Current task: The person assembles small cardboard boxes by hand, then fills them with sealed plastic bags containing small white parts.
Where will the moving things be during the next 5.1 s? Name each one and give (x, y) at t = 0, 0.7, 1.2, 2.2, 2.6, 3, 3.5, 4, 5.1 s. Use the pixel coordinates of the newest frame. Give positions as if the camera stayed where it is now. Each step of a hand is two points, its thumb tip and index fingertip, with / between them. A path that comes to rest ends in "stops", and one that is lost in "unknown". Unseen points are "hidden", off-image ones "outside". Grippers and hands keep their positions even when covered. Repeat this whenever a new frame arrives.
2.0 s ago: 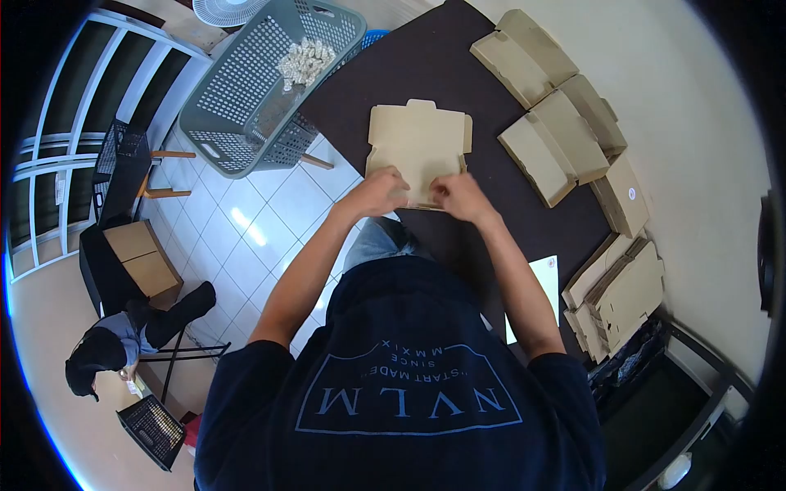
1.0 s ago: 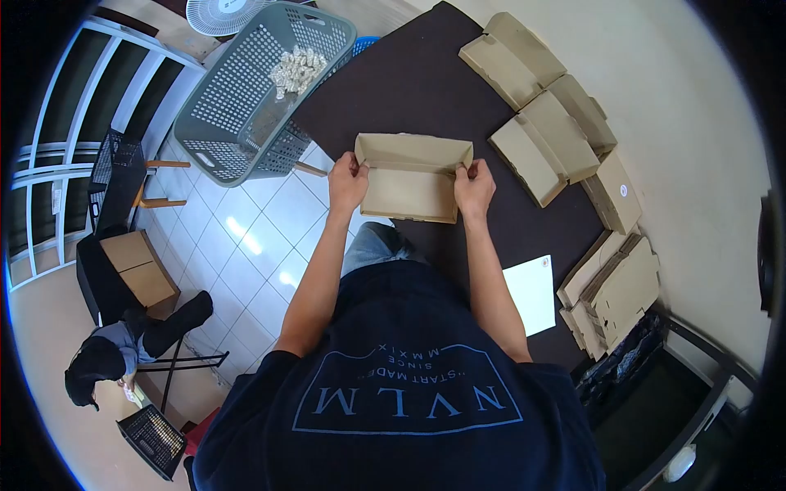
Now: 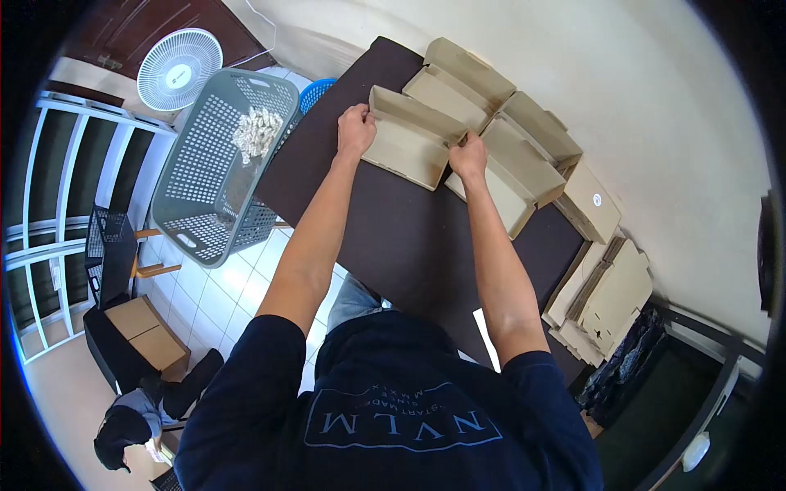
brown cardboard box with open lid: (411, 137) (428, 124) stops
pale glossy sticker sheet: (486, 339) (486, 339) (486, 339) (505, 333) (469, 305) (372, 237) (362, 223) (382, 222) (399, 227)
small clear bag of white parts: hidden hidden hidden hidden hidden hidden hidden (255, 174) (227, 153)
left hand: (368, 115)/(368, 111) (363, 138)/(359, 131) (395, 165)/(389, 151) (365, 267)/(368, 262) (361, 268)/(364, 262) (309, 274)/(311, 268) (216, 184)/(217, 182) (255, 178)/(257, 173) (228, 151)/(228, 152)
right hand: (454, 142)/(458, 137) (474, 167)/(479, 159) (486, 243)/(483, 241) (522, 299)/(530, 295) (469, 260)/(470, 258) (372, 198)/(371, 184) (367, 204)/(369, 202) (355, 228)/(366, 224) (238, 164)/(255, 141)

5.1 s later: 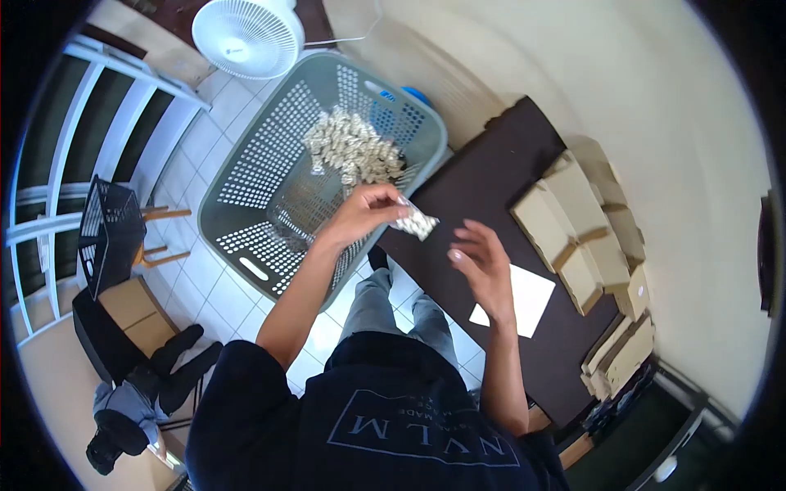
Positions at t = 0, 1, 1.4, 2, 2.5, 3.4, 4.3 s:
small clear bag of white parts: (414, 221) (564, 368) (564, 338) (583, 294) stops
small clear bag of white parts: hidden hidden hidden hidden hidden (353, 191) (366, 170)
left hand: (404, 212)/(400, 211) (572, 354)/(563, 360) (553, 341)/(555, 331) (506, 326)/(505, 317) (468, 315)/(464, 305) (351, 193)/(346, 193) (356, 172)/(357, 169)
right hand: (451, 255)/(465, 225) (567, 371)/(570, 361) (566, 344)/(570, 337) (585, 298)/(588, 293) (589, 293)/(591, 292) (534, 339)/(534, 341) (515, 301)/(517, 301)

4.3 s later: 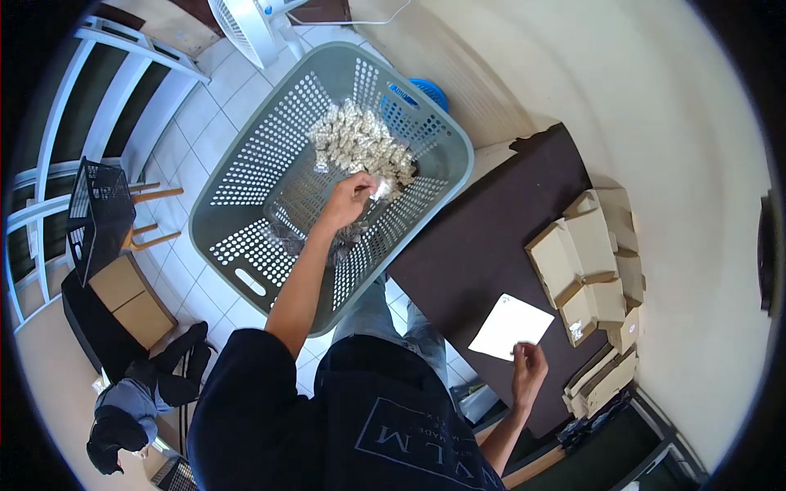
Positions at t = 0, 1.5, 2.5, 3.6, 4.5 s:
small clear bag of white parts: (381, 189) (549, 384) (586, 319) stops
left hand: (369, 190)/(370, 186) (550, 382)/(550, 377) (457, 323)/(458, 312) (347, 167)/(336, 151) (388, 241)/(397, 229)
right hand: (519, 348)/(520, 347) (559, 378)/(554, 378) (590, 323)/(592, 317) (543, 361)/(547, 357) (529, 305)/(530, 292)

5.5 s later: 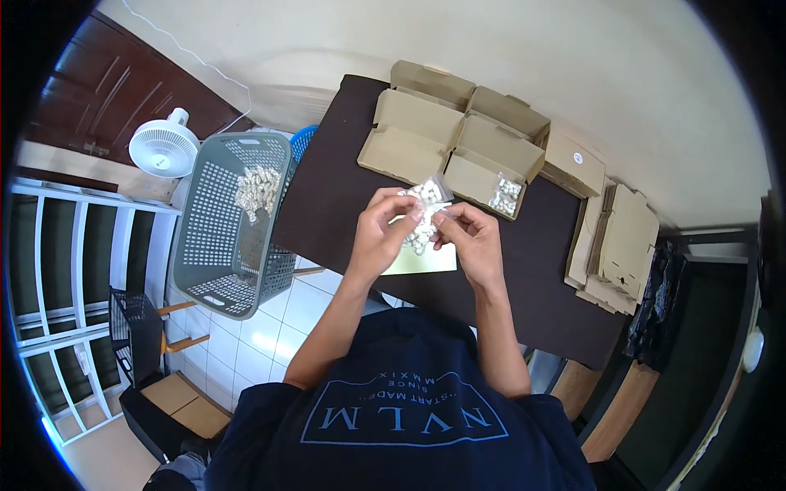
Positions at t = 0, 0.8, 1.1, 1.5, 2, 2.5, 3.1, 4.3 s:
small clear bag of white parts: (420, 231) (415, 239) (423, 243) (492, 176) (482, 173) stops
small clear bag of white parts: (429, 193) (422, 217) (425, 217) (381, 210) (385, 217) (418, 219) (430, 238) (475, 184)
left hand: (415, 213)/(419, 208) (412, 220)/(413, 222) (414, 228)/(413, 227) (375, 213)/(372, 220) (385, 223)/(376, 220) (417, 225)/(416, 213) (418, 232)/(422, 225) (229, 217)/(233, 216)
right hand: (437, 217)/(434, 218) (432, 235)/(427, 237) (443, 237)/(441, 236) (502, 180)/(504, 178) (493, 179)/(497, 178) (433, 220)/(432, 215) (442, 232)/(441, 232) (482, 187)/(485, 181)

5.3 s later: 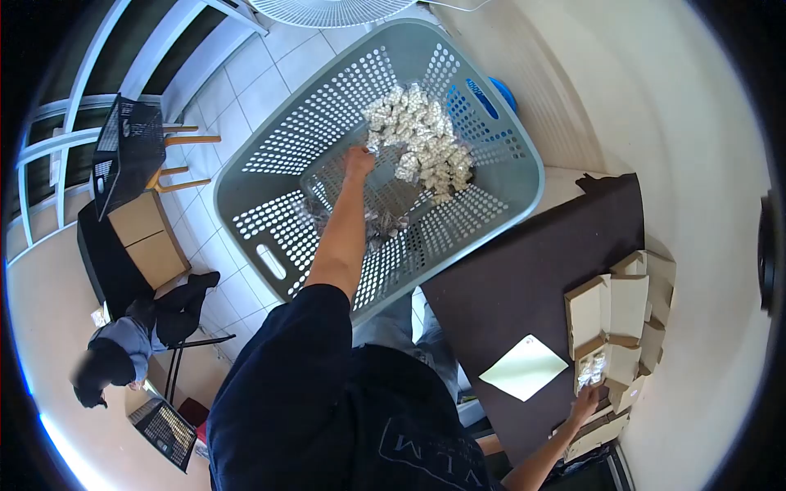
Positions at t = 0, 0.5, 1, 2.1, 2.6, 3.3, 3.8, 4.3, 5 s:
small clear bag of white parts: (371, 146) (373, 149) (533, 312) (558, 461) (577, 465) (551, 466) (554, 454) (591, 369) (593, 361)
left hand: (375, 153)/(367, 153) (377, 155)/(362, 152) (522, 314)/(503, 286) (544, 462)/(543, 462) (564, 464)/(562, 463) (558, 452)/(557, 451) (553, 445)/(556, 443) (515, 399)/(519, 381) (396, 193)/(394, 185)
right hand: (588, 386)/(583, 391) (533, 407)/(531, 407) (546, 369)/(550, 363) (547, 463)/(542, 462) (564, 469)/(571, 460) (558, 464)/(557, 462) (551, 454)/(560, 445) (592, 368)/(596, 363) (590, 355)/(592, 352)

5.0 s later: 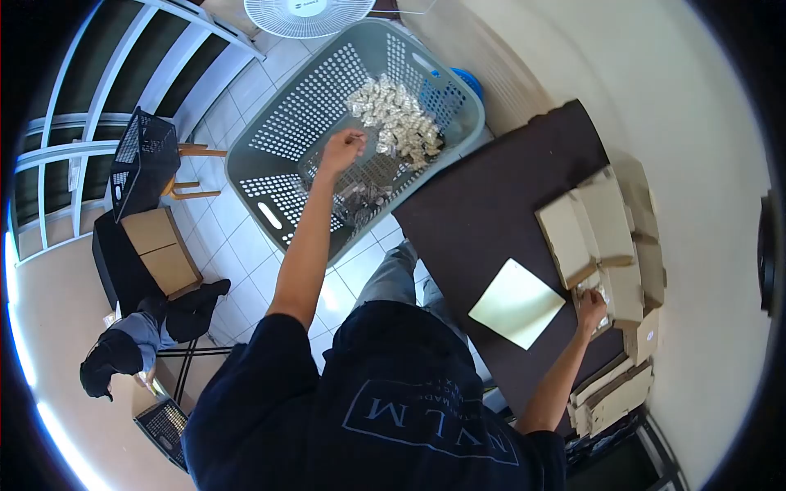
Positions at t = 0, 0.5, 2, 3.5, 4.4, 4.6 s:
small clear bag of white parts: hidden (385, 142) (585, 371) (558, 364) (597, 300) (596, 281)
left hand: (364, 137)/(363, 134) (388, 153)/(379, 140) (590, 362)/(592, 358) (567, 350)/(558, 354) (527, 296)/(529, 278) (480, 297)/(480, 281)
right hand: (588, 290)/(590, 288) (548, 358)/(547, 357) (604, 369)/(599, 367) (564, 372)/(565, 372) (598, 307)/(599, 304) (600, 287)/(600, 287)

